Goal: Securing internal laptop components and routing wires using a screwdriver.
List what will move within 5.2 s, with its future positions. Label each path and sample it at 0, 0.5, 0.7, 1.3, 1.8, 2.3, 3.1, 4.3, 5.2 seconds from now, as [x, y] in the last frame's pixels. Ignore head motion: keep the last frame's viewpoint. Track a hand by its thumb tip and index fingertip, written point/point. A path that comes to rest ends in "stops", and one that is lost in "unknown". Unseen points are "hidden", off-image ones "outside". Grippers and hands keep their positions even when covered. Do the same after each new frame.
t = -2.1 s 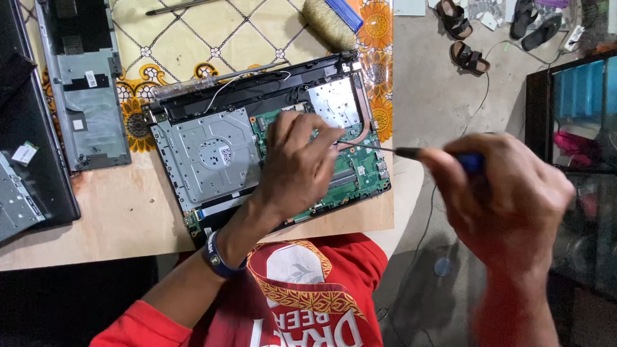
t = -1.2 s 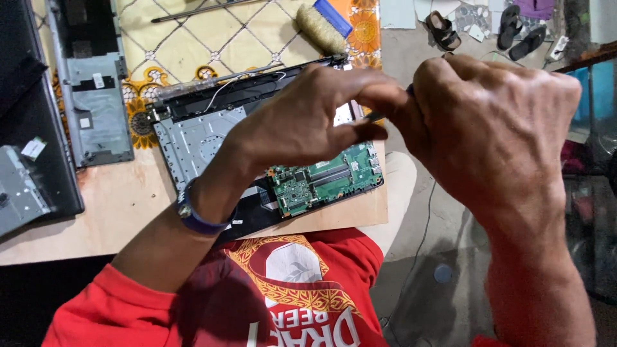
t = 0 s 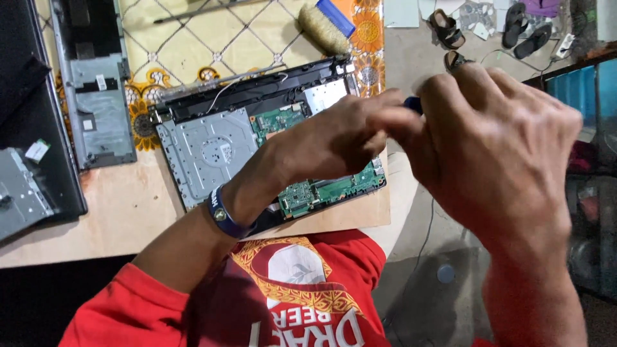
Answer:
blue and black handled screwdriver: [410, 105] [404, 115] [402, 118] [380, 129] [379, 140] [287, 194] [355, 180] [424, 189] [404, 203]
left hand: [375, 130]/[420, 132] [389, 139]/[387, 145] [388, 138]/[407, 125] [362, 129]/[388, 102] [77, 156]/[83, 143] [92, 148]/[102, 142] [77, 129]/[83, 135] [295, 131]/[294, 124] [289, 150]/[287, 139]
right hand: [369, 119]/[436, 110] [368, 108]/[448, 128] [391, 130]/[413, 83] [374, 119]/[437, 125] [401, 153]/[408, 149] [317, 195]/[321, 192] [391, 192]/[396, 189] [468, 200]/[465, 203] [453, 217]/[454, 222]

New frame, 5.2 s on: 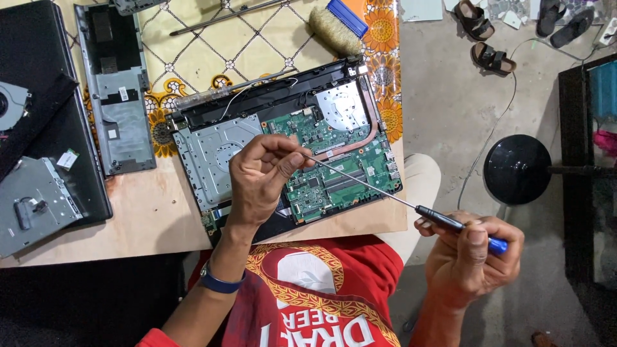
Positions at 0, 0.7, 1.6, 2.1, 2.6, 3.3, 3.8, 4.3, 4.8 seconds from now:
blue and black handled screwdriver: [422, 211] [419, 215] [392, 178] [397, 186] [393, 196] [374, 198] [359, 194] [351, 196] [326, 191]
tiny metal screw: [306, 155] [310, 161] [278, 159] [281, 162] [286, 169] hidden hidden hidden hidden
left hand: [301, 158]/[298, 147] [306, 160]/[303, 152] [272, 161]/[281, 154] [278, 168]/[279, 156] [283, 176]/[279, 173] stops
right hand: [476, 228]/[478, 233] [472, 241]/[480, 239] [440, 179]/[439, 178] [446, 190]/[447, 194] [439, 202]/[445, 204] [406, 205]/[415, 204] [389, 205]/[404, 202] [380, 210]/[398, 203] [346, 206]/[357, 199]

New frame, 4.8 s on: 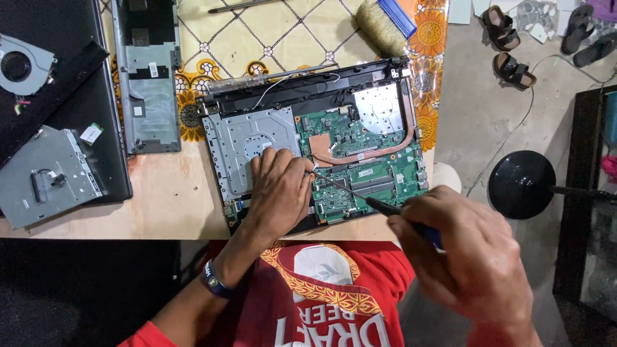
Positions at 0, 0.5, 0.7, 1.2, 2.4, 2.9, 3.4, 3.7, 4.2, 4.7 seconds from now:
blue and black handled screwdriver: [376, 204] [333, 216] [319, 222] hidden [359, 203] [359, 197] [360, 182] [359, 196] [345, 189] [344, 186]
left hand: [307, 177]/[307, 171] [303, 179]/[307, 175] [303, 180]/[308, 176] [306, 179]/[307, 177] [306, 176]/[305, 177] [304, 176]/[304, 176] [306, 176]/[304, 177] [301, 174]/[315, 149] [346, 202]/[350, 191] [345, 204]/[349, 183]
right hand: [397, 223]/[411, 217] [337, 259]/[342, 236] [322, 255]/[330, 255] [315, 258]/[300, 245] [370, 216]/[387, 211] [373, 211]/[388, 205] [369, 183]/[411, 187] [346, 202]/[407, 216] [399, 214]/[358, 174] [345, 220]/[315, 181]

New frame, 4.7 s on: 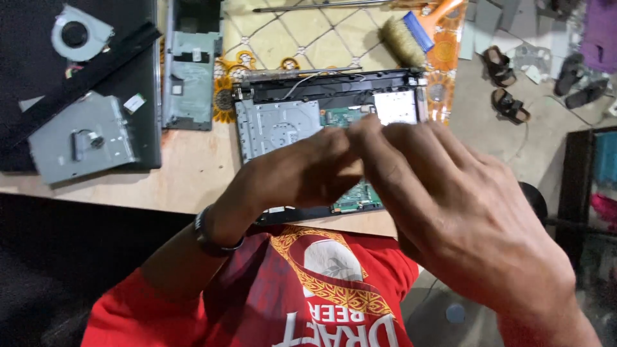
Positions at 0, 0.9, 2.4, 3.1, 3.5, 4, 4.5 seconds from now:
blue and black handled screwdriver: [382, 150] [382, 144] hidden [413, 155] [558, 203] [542, 186] [534, 181]
left hand: [377, 174]/[381, 156] [369, 165]/[375, 169] [366, 175]/[377, 170] [408, 180]/[420, 147] [396, 145]/[409, 137] [405, 152]/[410, 147] [396, 152]/[404, 143]
right hand: [383, 177]/[365, 135] [340, 147]/[422, 165] [376, 178]/[368, 161] [424, 162]/[429, 141] outside [593, 201]/[602, 206] [587, 192]/[595, 197]

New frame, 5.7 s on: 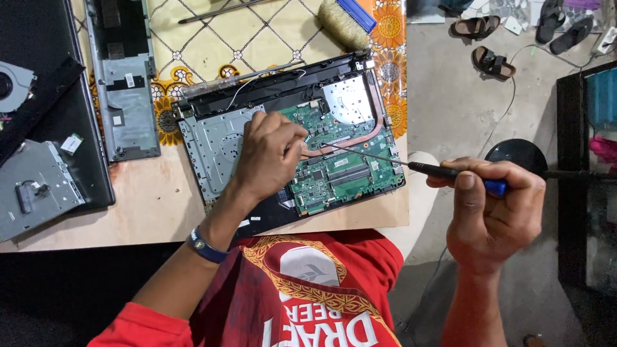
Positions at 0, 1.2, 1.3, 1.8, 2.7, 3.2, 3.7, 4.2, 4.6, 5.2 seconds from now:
blue and black handled screwdriver: [416, 167] [415, 168] [416, 167] [418, 164] [419, 161] [422, 162] [428, 173] [415, 171] [407, 162] [405, 156]
left hand: [300, 142]/[303, 134] [309, 146]/[319, 141] [310, 146]/[319, 142] [310, 146]/[318, 145] [314, 146]/[317, 144] [312, 146]/[312, 144] [313, 143]/[316, 145] stops
right hand: [469, 174]/[485, 174] [467, 175]/[476, 176] [467, 174]/[477, 175] [470, 169]/[479, 171] [467, 162]/[468, 164] [470, 164]/[473, 165] [479, 182]/[490, 181] [461, 179]/[476, 179] [450, 164]/[465, 162] [451, 155]/[466, 156]

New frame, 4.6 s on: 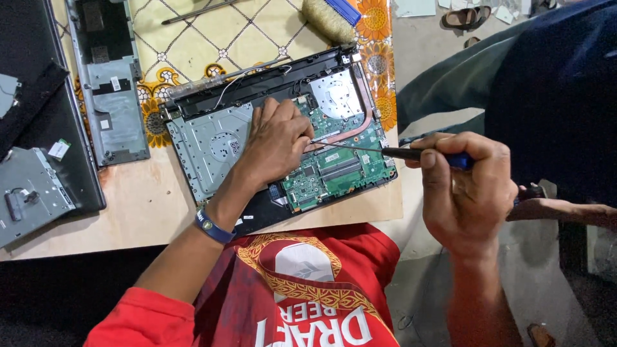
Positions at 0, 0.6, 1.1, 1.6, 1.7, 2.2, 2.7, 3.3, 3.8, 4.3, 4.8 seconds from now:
blue and black handled screwdriver: [391, 152] [389, 147] [390, 146] [391, 146] [392, 147] [390, 147] [388, 146] [386, 148] [384, 152] [338, 151] hidden
left hand: [306, 144]/[306, 142] [303, 141]/[308, 141] [304, 141]/[310, 140] [308, 142]/[311, 142] [308, 142]/[311, 141] [308, 143]/[310, 142] [309, 144]/[310, 140] [308, 140]/[307, 143] [309, 141]/[308, 142] [303, 138]/[309, 135] [342, 140]/[337, 103]
right hand: [434, 152]/[449, 150] [434, 144]/[449, 143] [434, 144]/[451, 142] [437, 144]/[454, 143] [436, 143]/[452, 142] [435, 143]/[451, 142] [432, 142]/[449, 143] [429, 147]/[447, 146] [425, 154]/[439, 153] [348, 158]/[349, 153] [320, 108]/[350, 104]

